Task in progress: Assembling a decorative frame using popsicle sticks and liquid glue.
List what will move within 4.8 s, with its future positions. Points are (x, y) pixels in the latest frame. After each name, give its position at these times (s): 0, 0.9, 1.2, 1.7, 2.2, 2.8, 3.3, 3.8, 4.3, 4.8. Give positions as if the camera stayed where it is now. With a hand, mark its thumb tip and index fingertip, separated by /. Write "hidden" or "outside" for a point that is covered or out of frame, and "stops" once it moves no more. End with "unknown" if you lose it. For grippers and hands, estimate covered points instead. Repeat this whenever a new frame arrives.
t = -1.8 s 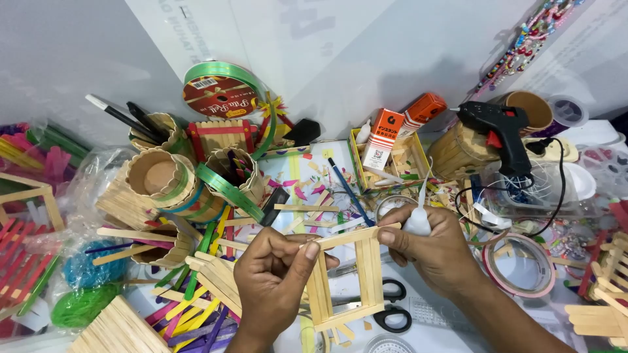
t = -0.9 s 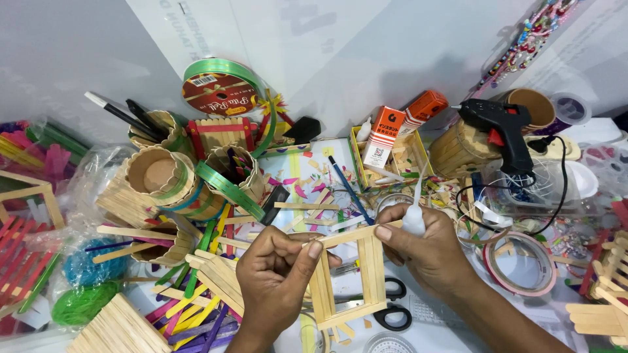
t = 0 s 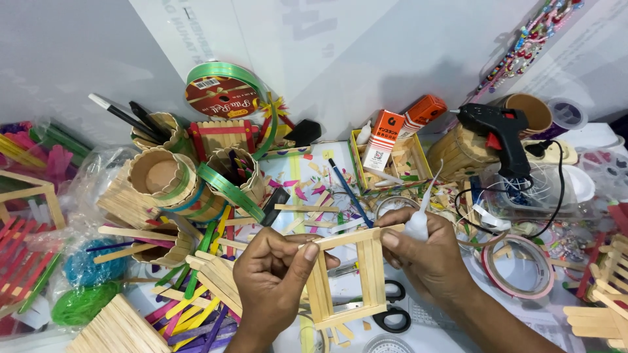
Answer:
popsicle stick frame: (344, 278) (350, 280) (350, 280) (317, 264) stops
small white glue bottle with long nozzle: (418, 224) (417, 228) (419, 228) (419, 216) (406, 218) stops
left hand: (313, 248)/(298, 259) (321, 252)/(302, 264) (322, 251)/(304, 263) (279, 217)/(270, 236) (279, 218)/(268, 237) (282, 217)/(274, 236) stops
right hand: (385, 237)/(383, 227) (383, 242)/(387, 235) (382, 240)/(386, 235) (408, 227)/(394, 217) (409, 228)/(398, 203) (403, 226)/(396, 205) (407, 222)/(395, 205) (404, 225)/(395, 207) (405, 223)/(396, 206) (408, 222)/(400, 207)

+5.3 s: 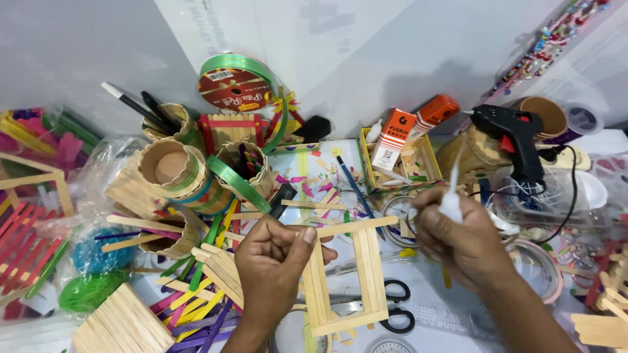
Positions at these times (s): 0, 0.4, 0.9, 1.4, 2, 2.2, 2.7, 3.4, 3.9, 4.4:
popsicle stick frame: (343, 277) (352, 284) (356, 285) (356, 285) (357, 284) (357, 284) (358, 282) (358, 269) (365, 265) (370, 263)
small white glue bottle with long nozzle: (450, 205) (419, 223) (421, 225) (423, 225) (424, 226) (425, 227) (426, 227) (427, 220) (436, 215) (440, 212)
left hand: (311, 231)/(291, 250) (326, 245)/(307, 260) (330, 248)/(307, 261) (330, 247)/(309, 260) (330, 248)/(309, 261) (331, 249)/(313, 260) (332, 248)/(314, 259) (331, 241)/(319, 243) (332, 253)/(330, 235) (342, 253)/(337, 240)
right hand: (425, 215)/(417, 211) (390, 239)/(393, 236) (390, 238)/(391, 242) (391, 239)/(392, 240) (388, 240)/(392, 242) (390, 241)/(394, 240) (392, 240)/(395, 237) (396, 231)/(400, 227) (405, 224)/(409, 224) (409, 221)/(413, 223)

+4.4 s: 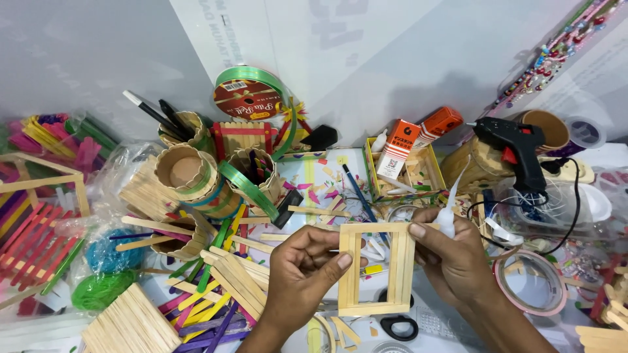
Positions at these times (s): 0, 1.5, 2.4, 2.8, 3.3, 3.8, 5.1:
popsicle stick frame: (376, 268) (362, 281) (358, 230) (343, 225) (318, 246) (313, 237) (319, 237)
small white glue bottle with long nozzle: (446, 220) (450, 217) (439, 206) (423, 215) (411, 219) (411, 222) (416, 216)
left hand: (350, 257)/(344, 245) (348, 251)/(350, 240) (283, 241)/(300, 188) (379, 259)/(358, 219) (342, 241)/(345, 230) (332, 240)/(331, 229) (334, 243)/(335, 237)
right hand: (414, 228)/(418, 230) (423, 226)/(420, 221) (411, 207)/(412, 205) (398, 212)/(401, 206) (387, 221)/(374, 209) (409, 237)/(393, 195) (418, 225)/(413, 207)

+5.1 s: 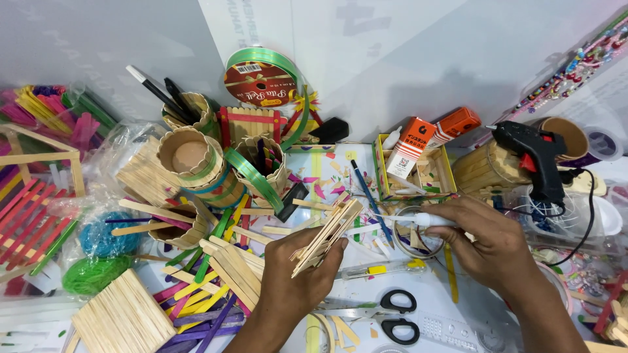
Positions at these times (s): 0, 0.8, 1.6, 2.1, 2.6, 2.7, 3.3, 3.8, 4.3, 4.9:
popsicle stick frame: (328, 235) (328, 235) (328, 235) (328, 235) (328, 236) (334, 238) (341, 243) (342, 244) (342, 243) (344, 228)
small white glue bottle with long nozzle: (430, 220) (429, 219) (430, 218) (430, 218) (442, 217) (429, 225) (427, 232) stops
left hand: (343, 243)/(344, 237) (343, 242)/(342, 241) (342, 244)/(343, 241) (342, 245)/(343, 241) (356, 254)/(357, 248) (362, 258)/(361, 249) (371, 267)/(368, 259) (372, 268)/(369, 260) (369, 267)/(369, 260) (368, 252)/(355, 235)
right hand: (431, 229)/(427, 210) (431, 227)/(427, 211) (430, 228)/(426, 210) (430, 227)/(429, 210) (417, 233)/(418, 230) (399, 236)/(399, 227) (393, 242)/(395, 236) (395, 242)/(396, 236) (395, 243)/(396, 236) (396, 238)/(396, 231)

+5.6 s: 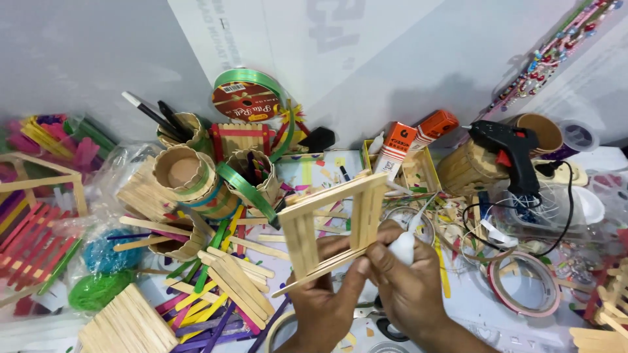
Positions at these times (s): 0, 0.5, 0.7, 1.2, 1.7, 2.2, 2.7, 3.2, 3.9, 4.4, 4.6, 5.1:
popsicle stick frame: (332, 228) (326, 220) (327, 217) (315, 210) (328, 228) (343, 203) (353, 203) (352, 225) (363, 258) (352, 213) (342, 198) (322, 209)
small white glue bottle with long nozzle: (402, 246) (389, 256) (386, 256) (383, 259) (381, 261) (399, 242) (416, 238) (415, 243) (419, 241) (418, 226) (409, 218) (399, 220)
left hand: (366, 260)/(356, 239) (346, 259)/(341, 247) (342, 256)/(341, 245) (333, 251)/(333, 236) (340, 255)/(336, 243) (336, 250)/(331, 226) (321, 247)/(314, 209) (323, 242)/(314, 228) (333, 253)/(322, 229) (334, 241)/(329, 224) (318, 229)/(319, 208) (294, 216)/(299, 210)
right hand: (373, 249)/(376, 245) (359, 258)/(364, 255) (358, 257)/(359, 257) (350, 259)/(350, 249) (348, 255)/(344, 253) (369, 238)/(364, 233) (389, 239)/(388, 226) (379, 244)/(383, 231) (389, 262)/(392, 233) (384, 234)/(392, 226) (379, 226)/(387, 218) (379, 219)/(379, 231)

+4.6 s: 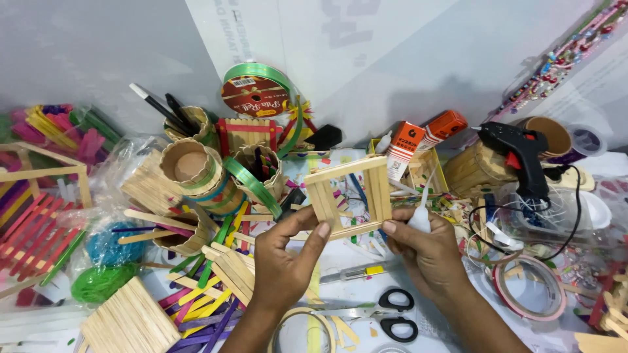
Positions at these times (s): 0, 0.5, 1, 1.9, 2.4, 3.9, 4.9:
popsicle stick frame: (350, 197) (330, 207) (333, 211) (342, 270) (313, 248) (302, 227) (334, 207)
small white glue bottle with long nozzle: (419, 219) (410, 220) (416, 220) (377, 223) (408, 163) (386, 185) hidden
black-handled scissors: (379, 313) (379, 313) (379, 313) (379, 313) (379, 313) (371, 308) (443, 213)
left hand: (327, 227)/(328, 206) (302, 213)/(307, 207) (311, 220)/(311, 202) (349, 251)/(345, 235) (297, 212)/(300, 198) (267, 201)/(273, 192) (306, 248)/(314, 257)
right hand: (386, 226)/(394, 218) (387, 219)/(387, 231) (384, 226)/(386, 221) (341, 236)/(343, 239) (398, 164)/(386, 168) (400, 330)/(375, 299) (424, 236)/(413, 207)

